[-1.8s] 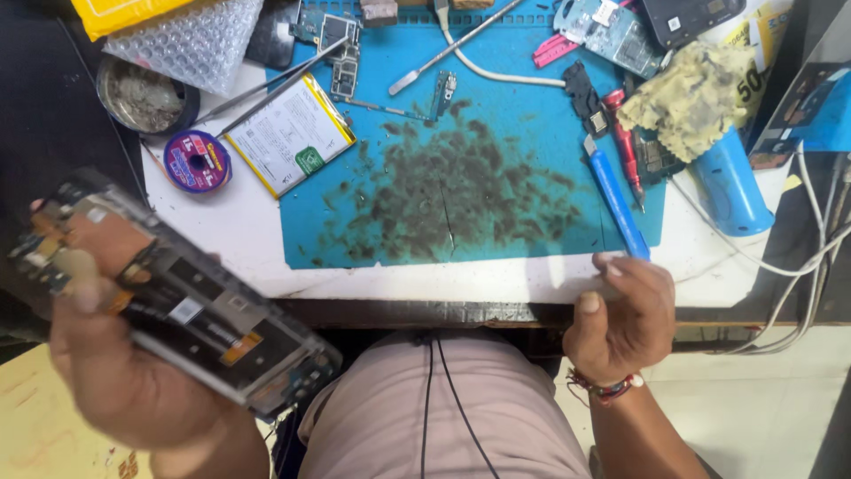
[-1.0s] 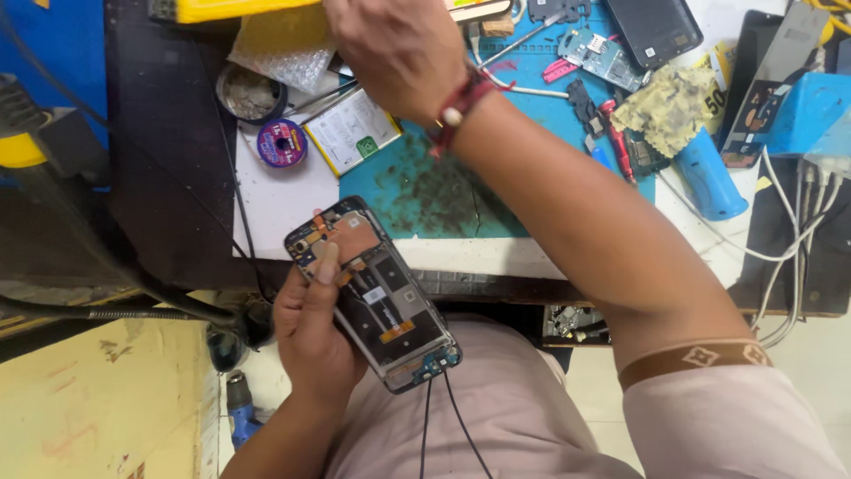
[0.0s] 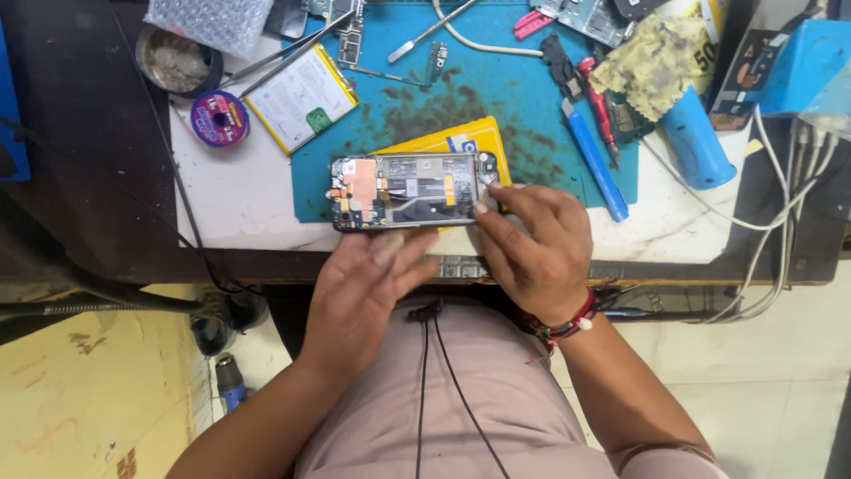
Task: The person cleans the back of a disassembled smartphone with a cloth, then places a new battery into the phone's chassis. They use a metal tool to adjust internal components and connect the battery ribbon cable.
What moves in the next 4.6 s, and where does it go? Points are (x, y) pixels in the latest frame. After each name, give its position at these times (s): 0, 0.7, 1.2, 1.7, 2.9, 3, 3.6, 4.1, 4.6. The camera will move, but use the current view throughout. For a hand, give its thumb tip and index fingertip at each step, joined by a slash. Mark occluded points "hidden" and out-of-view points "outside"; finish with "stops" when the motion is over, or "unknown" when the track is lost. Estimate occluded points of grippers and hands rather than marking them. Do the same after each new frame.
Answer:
disassembled smartphone: (414, 190) (409, 158) (404, 166) stops
metal tweezers: (291, 52) (291, 52) (291, 52) (291, 52) (588, 220) (590, 210) (553, 200) stops
left hand: (376, 250)/(399, 215) (377, 208)/(327, 122) (429, 218)/(412, 178) (336, 105)/(336, 85) (480, 225)/(479, 198) (474, 206)/(469, 180) (474, 204)/(472, 177) (475, 204)/(472, 177) (472, 201)/(465, 157)
right hand: (475, 227)/(476, 204) (529, 191)/(539, 171) (563, 169)/(576, 153) (514, 202)/(522, 192) (555, 199)/(567, 189) (556, 188)/(566, 182) (517, 187)/(526, 175) (513, 187)/(522, 177) (509, 191)/(517, 180)

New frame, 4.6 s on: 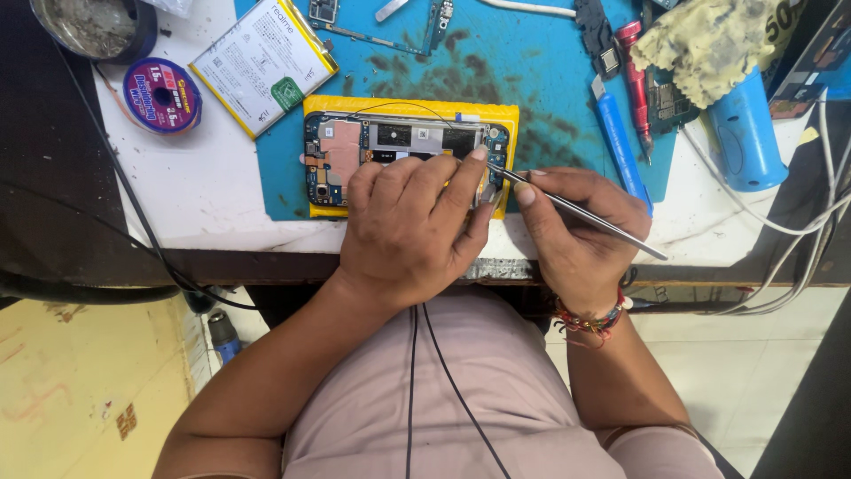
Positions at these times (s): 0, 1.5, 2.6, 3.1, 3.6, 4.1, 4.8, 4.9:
metal tweezers: (580, 212) (512, 100) (518, 72) (501, 184) (532, 170) (592, 180) stops
left hand: (484, 204)/(479, 153) (476, 198)/(465, 151) (485, 201)/(477, 161) (480, 211)/(468, 169) (477, 211)/(465, 171) (481, 206)/(473, 165) stops
right hand: (529, 189)/(540, 176) (485, 127)/(502, 110) (494, 126)/(531, 106) (513, 191)/(494, 142) (538, 167)/(519, 141) (547, 178)/(560, 150) (540, 168)/(547, 157) (541, 168)/(547, 157)

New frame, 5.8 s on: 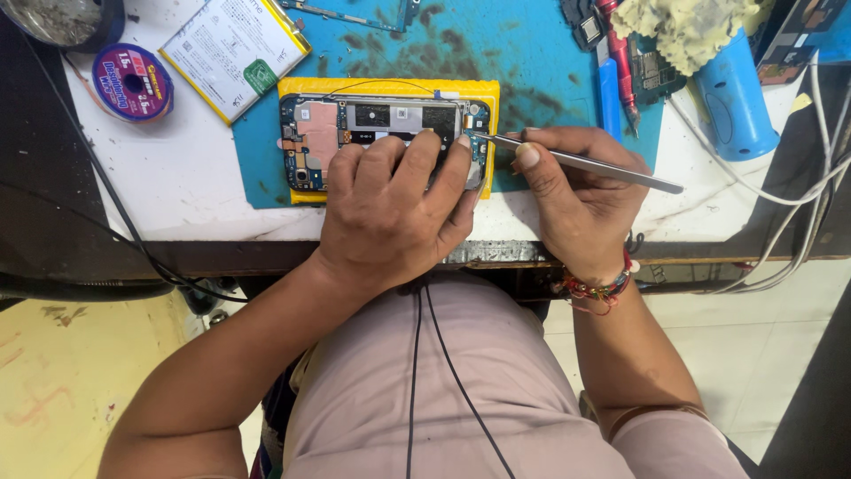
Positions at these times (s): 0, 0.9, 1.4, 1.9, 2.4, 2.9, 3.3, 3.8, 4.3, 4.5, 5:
metal tweezers: (578, 161) (572, 160) (573, 152) (572, 150) (572, 145) (466, 78) (470, 70) (464, 78) (457, 85) (455, 83) (551, 59)
left hand: (468, 186)/(462, 141) (466, 187)/(464, 140) (467, 189)/(464, 142) (464, 188)/(463, 141) (465, 187)/(461, 142) (469, 199)/(458, 154) (381, 172)/(312, 91) (388, 176)/(328, 99) (390, 176)/(330, 107) (388, 173)/(329, 107) (389, 167)/(326, 97)
right hand: (526, 150)/(534, 136) (518, 151)/(525, 134) (519, 144)/(527, 124) (520, 136)/(527, 119) (522, 132)/(529, 115) (402, 89)/(406, 70) (407, 83)/(407, 63) (405, 90)/(405, 74) (399, 101)/(400, 85) (395, 104)/(401, 92) (474, 93)/(483, 79)

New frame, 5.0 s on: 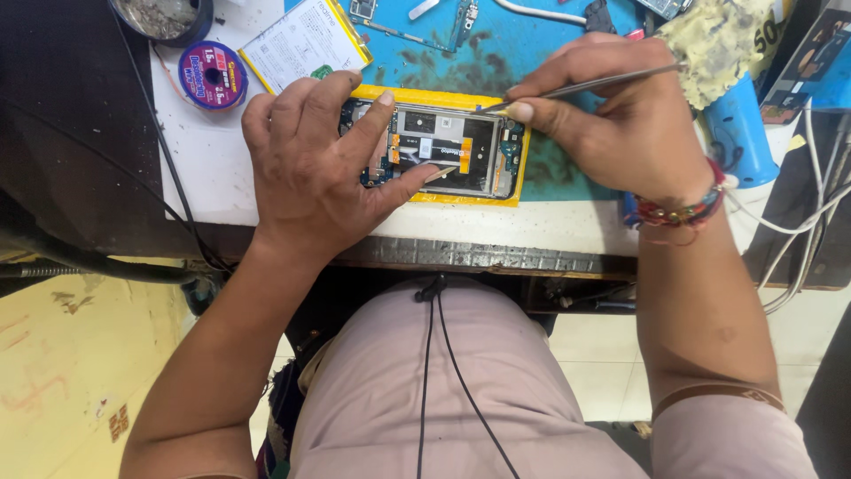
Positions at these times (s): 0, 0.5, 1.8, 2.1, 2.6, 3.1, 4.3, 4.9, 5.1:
metal tweezers: (585, 85) (616, 102) (558, 209) (561, 210) (549, 222) (584, 197) (649, 212) (524, 169) (512, 183)
left hand: (426, 172)/(377, 105) (426, 171)/(377, 106) (498, 202)/(494, 118) (499, 202)/(493, 117) (491, 199)/(491, 116) (503, 201)/(496, 116) (360, 198)/(328, 207) (439, 285)/(429, 274) (434, 278)/(433, 253)
right hand: (515, 110)/(524, 99) (550, 112)/(557, 101) (528, 183)/(538, 167) (529, 183)/(539, 170) (518, 186)/(525, 174) (548, 174)/(555, 162) (637, 192)/(608, 186) (481, 213)/(524, 114) (470, 223)/(503, 129)

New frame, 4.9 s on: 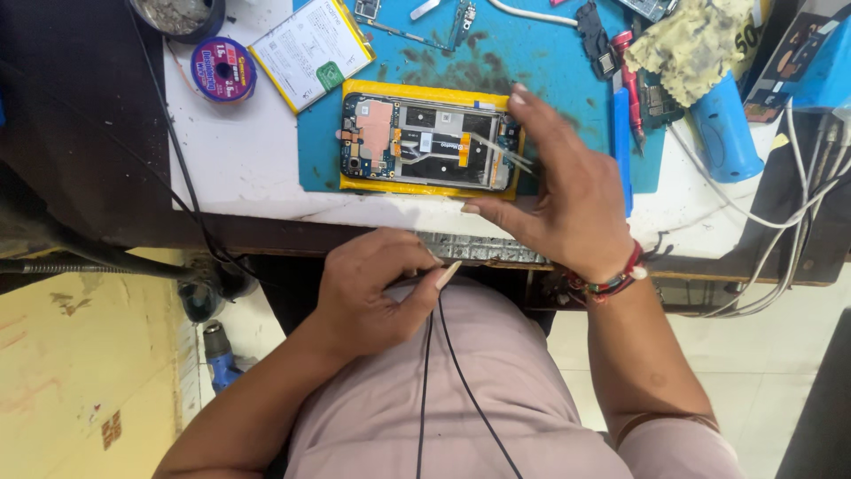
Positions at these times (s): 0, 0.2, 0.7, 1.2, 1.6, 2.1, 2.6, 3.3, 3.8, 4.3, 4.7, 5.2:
disassembled smartphone: (429, 142) (430, 148) (433, 193) (470, 222) (468, 226) (481, 245) stops
metal tweezers: (521, 161) (510, 175) (522, 230) (562, 233) (548, 248) (557, 198) (561, 196) (556, 197) (555, 202) (547, 208) (536, 212) (546, 218)
left hand: (440, 273)/(431, 262) (434, 269)/(433, 245) (427, 234)/(448, 214) (462, 265)/(475, 226) (455, 238)/(472, 199) (463, 257)/(474, 199) (462, 270)/(475, 200) (466, 266)/(469, 201) (468, 266)/(475, 200) (464, 269)/(474, 203) (466, 277)/(475, 207) (471, 287)/(474, 220)
right hand: (480, 205)/(521, 109) (470, 215)/(501, 122) (466, 263)/(515, 187) (514, 250)/(509, 233) (501, 262)/(500, 239) (496, 229)/(523, 170) (504, 230)/(520, 180) (499, 233)/(518, 189) (493, 228)/(542, 167) (495, 232)/(548, 182) (491, 237)/(542, 186) (499, 246)/(545, 195)

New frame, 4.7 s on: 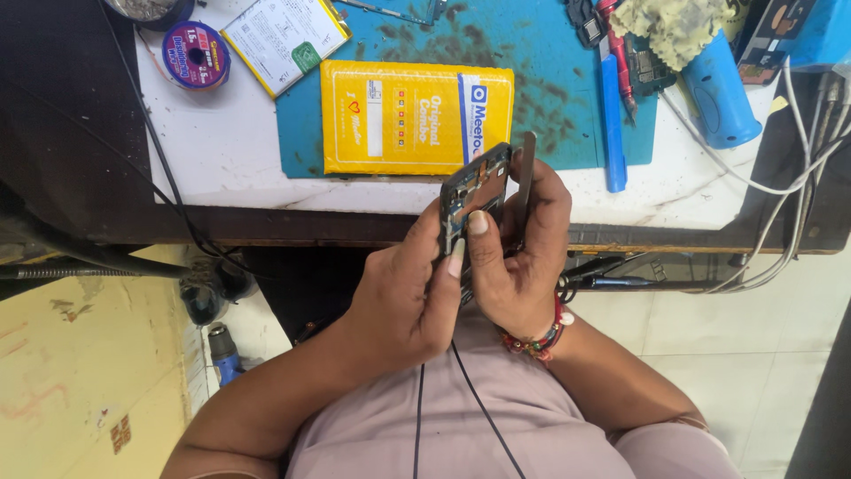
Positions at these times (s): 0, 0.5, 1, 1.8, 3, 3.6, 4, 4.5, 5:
metal tweezers: (523, 190) (533, 195) (536, 195) (533, 180) (531, 193) (573, 221) (561, 211) (548, 214) (526, 186)
left hand: (452, 258)/(456, 185) (458, 269)/(455, 198) (461, 264)/(452, 200) (447, 252)/(444, 189) (453, 246)/(447, 200) (451, 249)/(449, 211) (448, 250)/(461, 213) (456, 254)/(456, 215) (449, 257)/(446, 215)
right hand: (478, 219)/(526, 164) (486, 227)/(531, 172) (481, 234)/(530, 177) (500, 210)/(509, 158) (480, 224)/(536, 177) (507, 233)/(548, 196) (497, 239)/(540, 184) (488, 231)/(516, 194) (476, 220)/(504, 178)

